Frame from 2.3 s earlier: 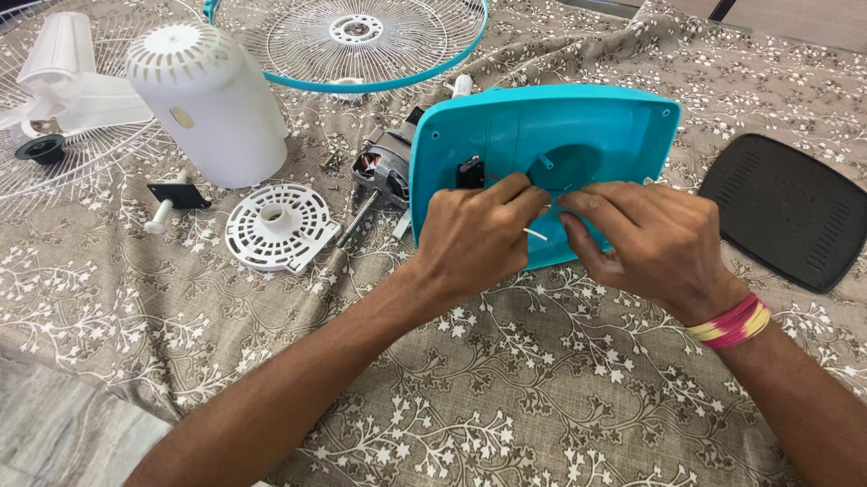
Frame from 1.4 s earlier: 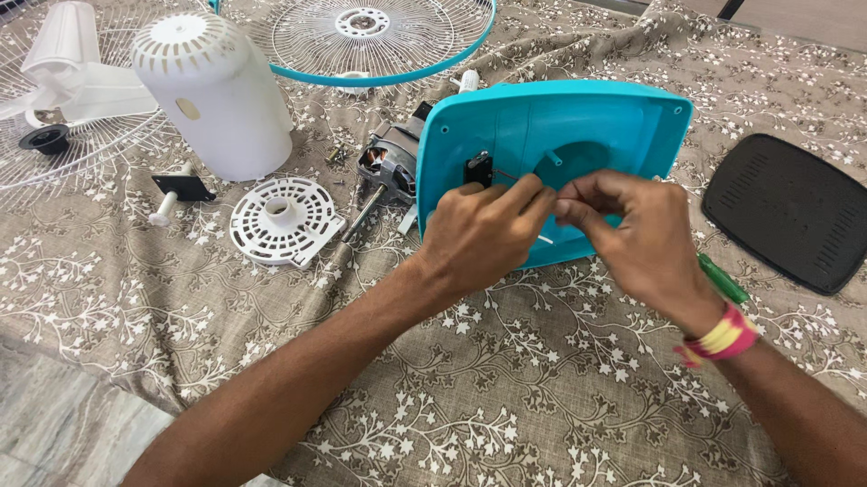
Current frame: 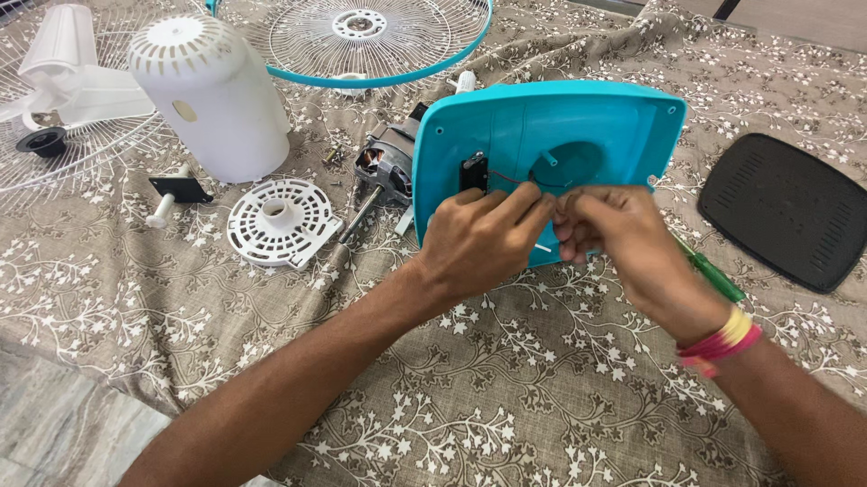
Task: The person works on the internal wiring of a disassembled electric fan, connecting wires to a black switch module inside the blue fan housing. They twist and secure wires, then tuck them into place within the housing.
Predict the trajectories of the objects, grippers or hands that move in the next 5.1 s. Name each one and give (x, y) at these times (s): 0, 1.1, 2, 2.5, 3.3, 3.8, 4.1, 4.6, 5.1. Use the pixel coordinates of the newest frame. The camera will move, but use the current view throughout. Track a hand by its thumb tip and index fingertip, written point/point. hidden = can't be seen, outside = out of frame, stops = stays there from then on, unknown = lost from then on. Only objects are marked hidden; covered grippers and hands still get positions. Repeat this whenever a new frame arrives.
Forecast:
white capacitor with white leads: (542, 248) (536, 249) (534, 230) stops
left hand: (528, 212)/(539, 202) (529, 213)/(538, 203) (519, 204)/(539, 190) (516, 207)/(538, 193) (519, 199)/(533, 192) (530, 191)/(533, 187) (520, 190)/(534, 183) (530, 194)/(535, 183) (529, 195)/(536, 183)
right hand: (571, 201)/(559, 219) (573, 200)/(563, 214) (561, 203)/(570, 197) (553, 213)/(566, 203) (562, 202)/(564, 192) (565, 190)/(567, 180) (557, 197)/(566, 183) stops

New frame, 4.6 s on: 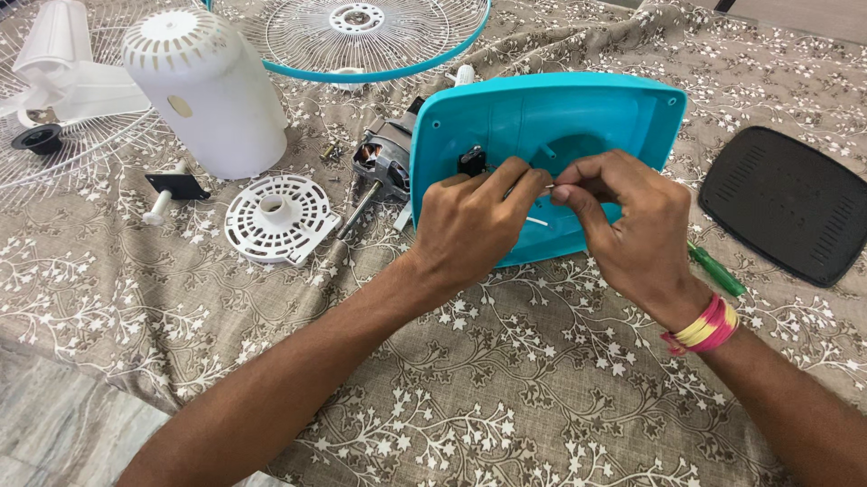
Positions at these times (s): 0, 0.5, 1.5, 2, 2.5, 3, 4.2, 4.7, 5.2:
white capacitor with white leads: (535, 221) (534, 222) (532, 217) (532, 218) (533, 226) (539, 231) (501, 260) (528, 200) (492, 283)
thin grey wire: hidden hidden hidden hidden hidden hidden hidden (535, 182) (538, 204)
left hand: (528, 191)/(533, 179) (526, 192)/(534, 180) (527, 191)/(535, 184) (526, 191)/(533, 187) (524, 196)/(528, 187) (533, 196)/(537, 179) (501, 187)/(517, 239) (513, 184)/(521, 226) (492, 173)/(500, 207)
right hand: (556, 188)/(566, 183) (551, 188)/(562, 186) (552, 191)/(560, 181) (553, 191)/(562, 180) (552, 194)/(549, 193) (560, 192)/(557, 194) (568, 198)/(568, 197) (537, 262)/(535, 233) (538, 243)/(533, 240)

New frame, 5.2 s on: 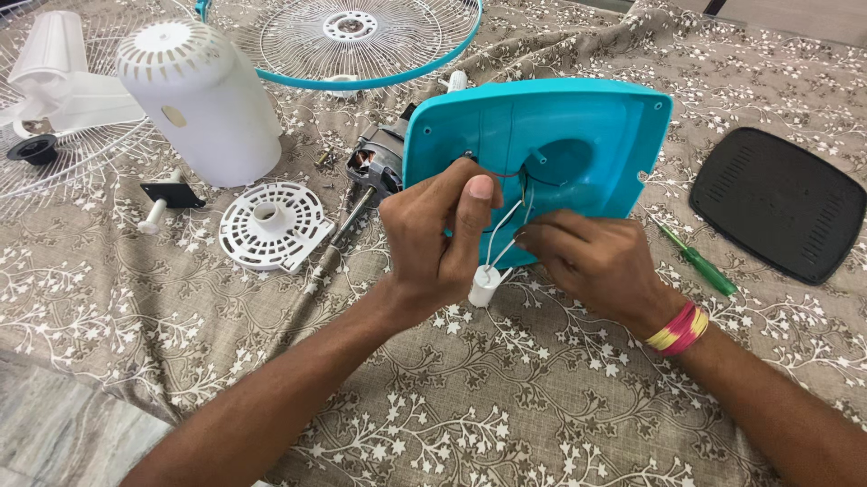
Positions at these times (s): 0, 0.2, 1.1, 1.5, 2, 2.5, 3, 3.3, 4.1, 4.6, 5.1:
white capacitor with white leads: (484, 285) (484, 285) (522, 222) (494, 216) (480, 211) (480, 207) (485, 278) (500, 269) (478, 286) stops
thin grey wire: (528, 206) (546, 202) (552, 206) (546, 209) (538, 212) (541, 208) (539, 224) (535, 222) (525, 195) (529, 216) (532, 218)
left hand: (481, 176)/(490, 209) (493, 186)/(500, 209) (530, 288)/(527, 285) (532, 281)/(540, 266) (531, 248)/(535, 242) (543, 244)/(542, 237) (515, 249)/(519, 254) (491, 249)/(501, 256) (456, 196)/(476, 201) (469, 210)/(483, 217) (493, 242)/(489, 240)
right hand: (530, 245)/(526, 241) (546, 232)/(550, 225) (582, 223)/(584, 219) (584, 230)/(591, 226) (565, 238)/(572, 231) (561, 257)/(573, 255) (555, 271)/(572, 269) (544, 259)/(550, 240) (507, 282)/(501, 241) (523, 277)/(533, 265) (551, 268)/(555, 237)

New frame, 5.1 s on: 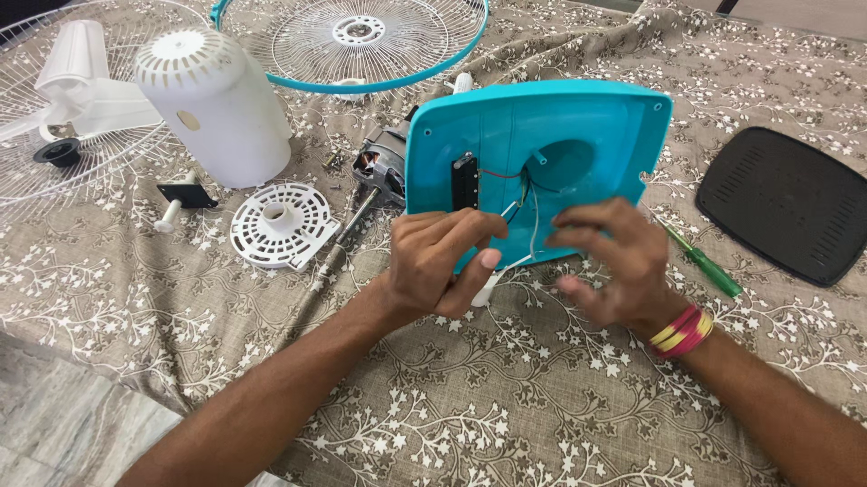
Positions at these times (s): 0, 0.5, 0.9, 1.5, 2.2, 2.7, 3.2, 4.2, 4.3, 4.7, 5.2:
white capacitor with white leads: (484, 289) (482, 284) (484, 280) (495, 219) (496, 217) (495, 217) (496, 214) (518, 211) (515, 211) (508, 215) (505, 213)
thin grey wire: (535, 221) (534, 211) (536, 215) (541, 215) (542, 220) (536, 213) (537, 214) (530, 205) (528, 204) (524, 203) (527, 219)
thin black wire: (515, 211) (520, 204) (526, 210) (529, 210) (550, 217) (539, 209) (540, 210) (537, 212) (537, 211) (535, 211) (546, 216)
left hand: (494, 244)/(492, 242) (520, 278)/(513, 257) (518, 258)/(514, 256) (518, 255)/(535, 245) (535, 257)/(525, 255) (533, 259)/(531, 254) (526, 252)/(523, 252) (533, 251)/(527, 241) (539, 254)/(528, 244) (539, 256)/(536, 246) (530, 249)/(530, 241)
right hand: (554, 270)/(558, 239) (524, 291)/(521, 249) (532, 269)/(532, 250) (537, 272)/(543, 263) (578, 244)/(579, 242) (561, 255)/(568, 238) (537, 267)/(535, 251) (543, 268)/(557, 260) (541, 271)/(553, 264) (545, 267)/(558, 261) (566, 259)/(576, 254)

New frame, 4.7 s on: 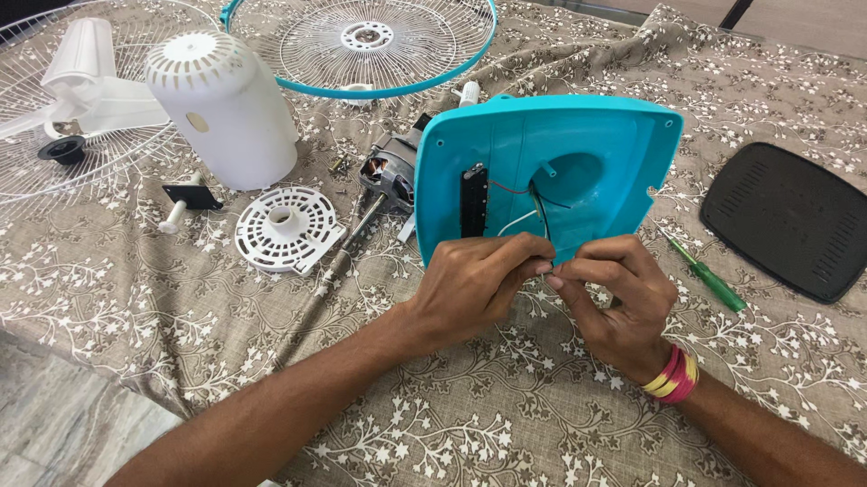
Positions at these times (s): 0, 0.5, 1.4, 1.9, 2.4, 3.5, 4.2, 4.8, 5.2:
white capacitor with white leads: (515, 223) (511, 221) (516, 265) (487, 285) (475, 288) (475, 301) (474, 298) (475, 302) (523, 279)
thin grey wire: (540, 216) (534, 261) stops
left hand: (547, 267)/(544, 256) (537, 258)/(538, 251) (504, 238)/(520, 234) (540, 282)/(522, 249) (450, 170)/(444, 160) (512, 230)/(521, 226) (515, 221)/(492, 235) (517, 241)/(518, 227) (517, 251)/(510, 248)
right hand: (551, 277)/(565, 271) (573, 269)/(583, 265) (580, 257)/(587, 236) (534, 287)/(534, 256) (556, 239)/(560, 232) (543, 241)/(543, 232) (545, 242)/(540, 239) (542, 243)/(535, 239) (539, 259)/(539, 250)

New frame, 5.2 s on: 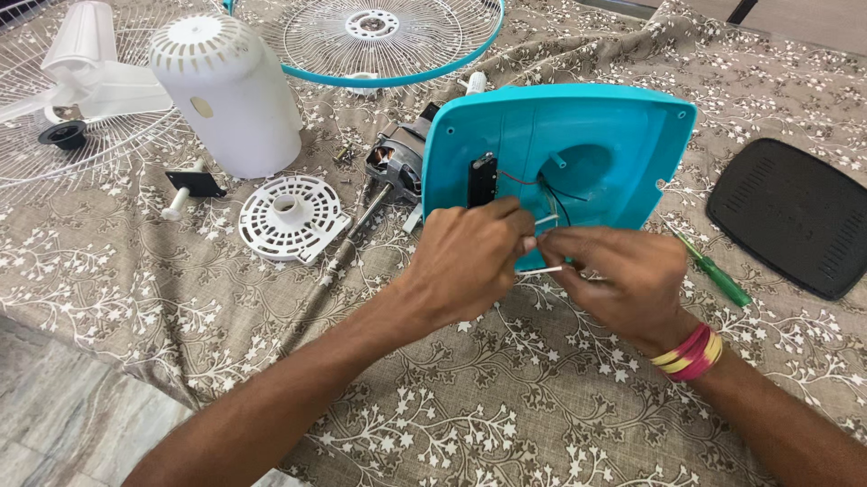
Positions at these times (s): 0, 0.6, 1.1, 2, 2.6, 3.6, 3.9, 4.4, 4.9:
white capacitor with white leads: (531, 272) (522, 264) (529, 266) (520, 265) (526, 263) (476, 284) stops
thin black wire: (564, 211) (555, 205) (550, 199) (552, 205) (553, 200) hidden hidden hidden hidden
thin red wire: (516, 179) (516, 179) (516, 179) (516, 179) (516, 179) (495, 173) stops
left hand: (526, 244)/(519, 241) (530, 217)/(522, 208) (526, 223)/(533, 214) (523, 223)/(514, 214) (529, 230)/(524, 230) (469, 153)/(464, 156) (486, 173)/(488, 165) (495, 189)/(480, 189) (502, 187)/(477, 208)
right hand: (549, 252)/(549, 243) (557, 235)/(559, 227) (559, 228)/(552, 228) (554, 233)/(554, 227) (555, 234)/(556, 225) (518, 184)/(510, 178) (524, 181)/(515, 175) (517, 183)/(514, 174) (506, 192)/(504, 176)

